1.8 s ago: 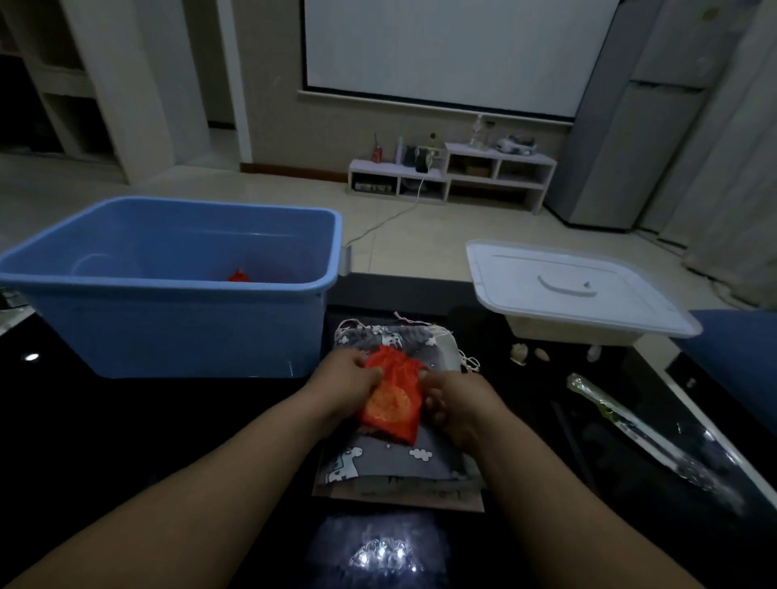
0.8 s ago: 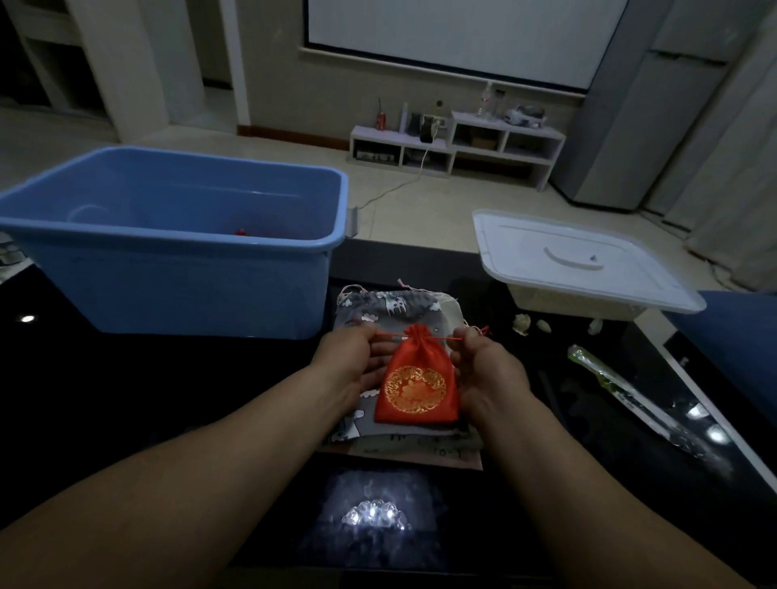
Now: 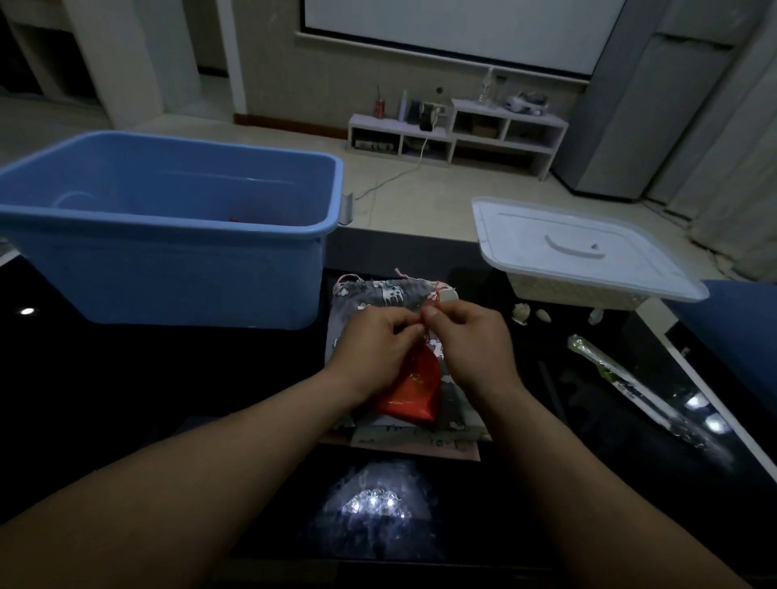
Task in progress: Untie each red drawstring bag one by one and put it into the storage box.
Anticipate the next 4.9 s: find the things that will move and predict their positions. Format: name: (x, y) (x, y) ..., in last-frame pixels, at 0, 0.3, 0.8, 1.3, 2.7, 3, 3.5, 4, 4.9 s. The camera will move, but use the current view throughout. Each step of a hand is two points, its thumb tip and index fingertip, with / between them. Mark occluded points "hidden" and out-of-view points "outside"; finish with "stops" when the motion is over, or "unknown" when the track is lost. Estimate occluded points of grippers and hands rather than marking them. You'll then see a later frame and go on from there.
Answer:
red drawstring bag with gold emblem: (413, 387) (404, 395) (394, 394) (380, 410) (376, 399) (378, 401) (415, 404) (418, 403) (415, 386)
left hand: (421, 325)/(430, 327) (414, 314)/(420, 330) (397, 304)/(405, 322) (423, 315)/(432, 319) (407, 348)/(399, 359) (408, 353)/(397, 355) (407, 346)/(392, 351) (408, 351)/(399, 354) (415, 314)/(412, 348)
right hand: (428, 307)/(417, 315) (427, 315)/(414, 317) (415, 340)/(410, 337) (411, 352)/(400, 349) (416, 352)/(412, 350) (418, 350)/(414, 346) (418, 344)/(414, 337) (419, 344)/(413, 341) (443, 320)/(438, 321)

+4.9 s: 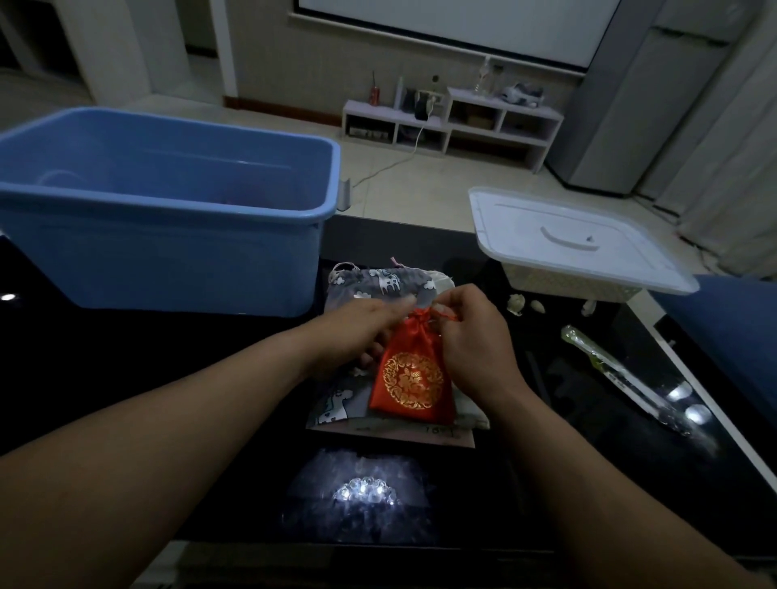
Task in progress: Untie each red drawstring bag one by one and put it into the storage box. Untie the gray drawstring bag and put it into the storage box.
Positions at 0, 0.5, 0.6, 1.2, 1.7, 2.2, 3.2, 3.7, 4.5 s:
red drawstring bag with gold emblem: (413, 373) (351, 175) (301, 129) hidden hidden hidden hidden hidden hidden
gray unicorn drawstring bag: (358, 386) (358, 386) (358, 386) (358, 386) (358, 386) (401, 343) (405, 391) (412, 406) (418, 426)
left hand: (413, 302)/(409, 336) (319, 167)/(330, 171) (273, 130)/(288, 138) (382, 321)/(379, 315) (367, 316)/(336, 292) (367, 298)/(343, 305) (370, 284)/(393, 293) (351, 290)/(376, 298) (347, 286)/(343, 305)
right hand: (440, 309)/(436, 309) (425, 244)/(425, 246) (402, 251)/(402, 248) (431, 312)/(427, 313) (441, 316)/(452, 302) (441, 326)/(432, 333) (440, 298)/(426, 304) (479, 301)/(449, 303) (508, 313)/(510, 303)

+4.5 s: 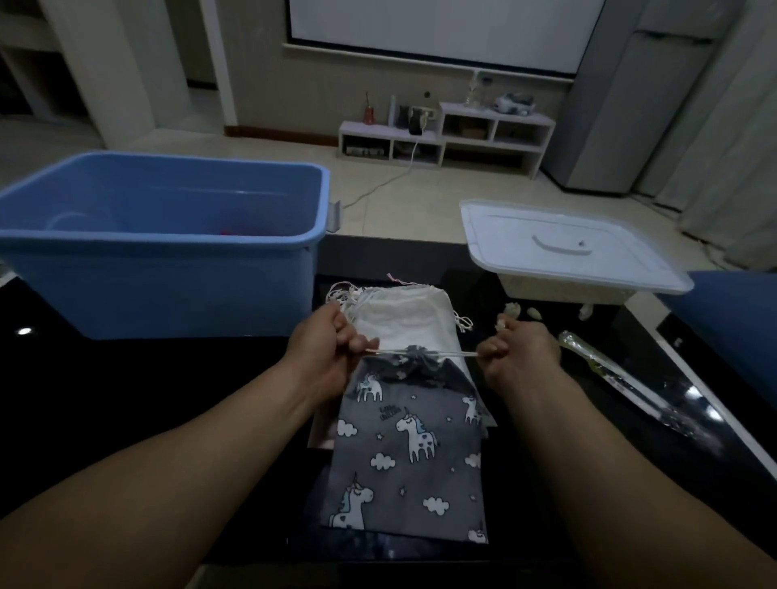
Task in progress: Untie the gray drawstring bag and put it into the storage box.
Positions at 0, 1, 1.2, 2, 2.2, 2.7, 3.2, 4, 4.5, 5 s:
gray unicorn drawstring bag: (410, 442) (412, 446) (408, 448) (388, 457) (379, 457) (382, 446) (371, 437) (366, 445) (374, 439) (393, 415)
left hand: (342, 307)/(339, 325) (403, 297)/(407, 319) (403, 293)/(402, 321) (426, 288)/(428, 296) (411, 321)/(408, 333) (403, 333)/(388, 356) (409, 345)/(403, 338) (410, 333)/(405, 342) (397, 316)/(386, 325) (383, 311)/(375, 323)
right hand: (502, 324)/(502, 314) (402, 336)/(401, 347) (405, 328)/(402, 343) (410, 335)/(397, 352) (414, 335)/(410, 352) (406, 333)/(409, 337) (412, 337)/(414, 337) (411, 330)/(408, 327) (413, 317)/(414, 321) (434, 305)/(429, 318)

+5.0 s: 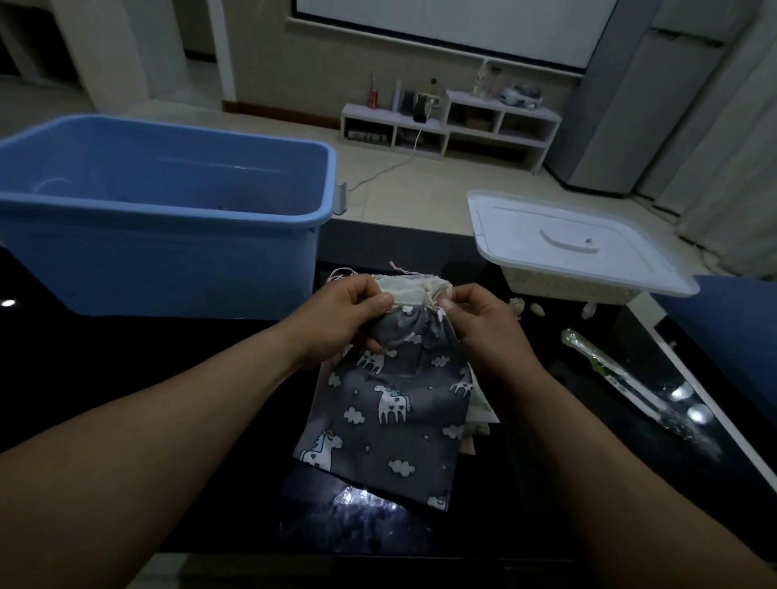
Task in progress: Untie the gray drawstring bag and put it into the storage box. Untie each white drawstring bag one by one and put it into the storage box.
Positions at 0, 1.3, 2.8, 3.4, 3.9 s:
gray unicorn drawstring bag: (393, 406) (229, 208) stops
white drawstring bag with green packet: (408, 290) (408, 290) (408, 290) (408, 343) (410, 391)
left hand: (388, 299)/(379, 310) (256, 161)/(240, 182) (373, 347)/(351, 343) (360, 324)/(355, 324) (383, 340)/(401, 341)
right hand: (441, 294)/(435, 308) (346, 179)/(351, 164) (436, 356)/(461, 372) (431, 351)/(440, 337) (447, 309)/(425, 325)

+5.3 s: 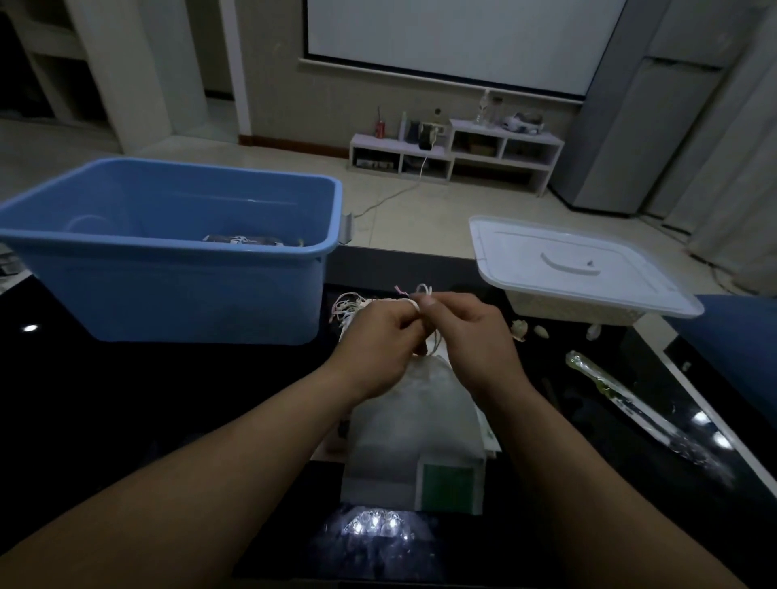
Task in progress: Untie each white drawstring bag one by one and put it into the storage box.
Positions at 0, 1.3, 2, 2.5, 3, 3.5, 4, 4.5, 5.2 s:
white drawstring bag with green packet: (415, 435) (382, 444) (397, 441) (388, 449) (415, 447) (424, 434) (403, 397) (400, 356) (259, 166)
left hand: (432, 313)/(437, 327) (417, 313)/(423, 324) (407, 339)/(401, 349) (419, 361)/(411, 358) (415, 354)/(412, 359) (414, 350)/(402, 360) (400, 326)/(400, 347) (381, 301)/(394, 321) (140, 169)/(149, 162)
right hand: (425, 296)/(412, 296) (397, 353)/(395, 373) (415, 342)/(416, 349) (418, 352)/(417, 350) (414, 344)/(411, 344) (418, 335)/(413, 335) (448, 328)/(443, 335) (440, 320)/(431, 339) (296, 144)/(306, 161)

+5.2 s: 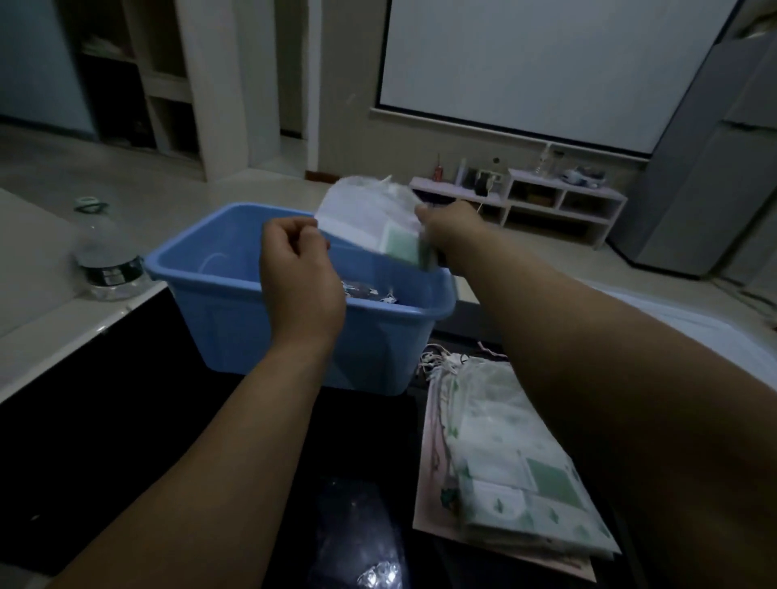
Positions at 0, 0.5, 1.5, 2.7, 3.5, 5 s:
white drawstring bag with green packet: (375, 222) (359, 282) stops
white drawstring bag with green packet: (504, 431) (504, 431) (519, 426) (494, 498) (498, 487) (523, 489)
left hand: (306, 232)/(315, 227) (481, 321)/(481, 337) (489, 455)/(480, 451) (486, 395)/(488, 410) (464, 365)/(482, 386) (506, 396)/(494, 427)
right hand: (418, 208)/(421, 222) (545, 335)/(540, 353) (561, 465)/(555, 466) (520, 409)/(506, 415) (554, 413)/(540, 419) (535, 406)/(529, 404)

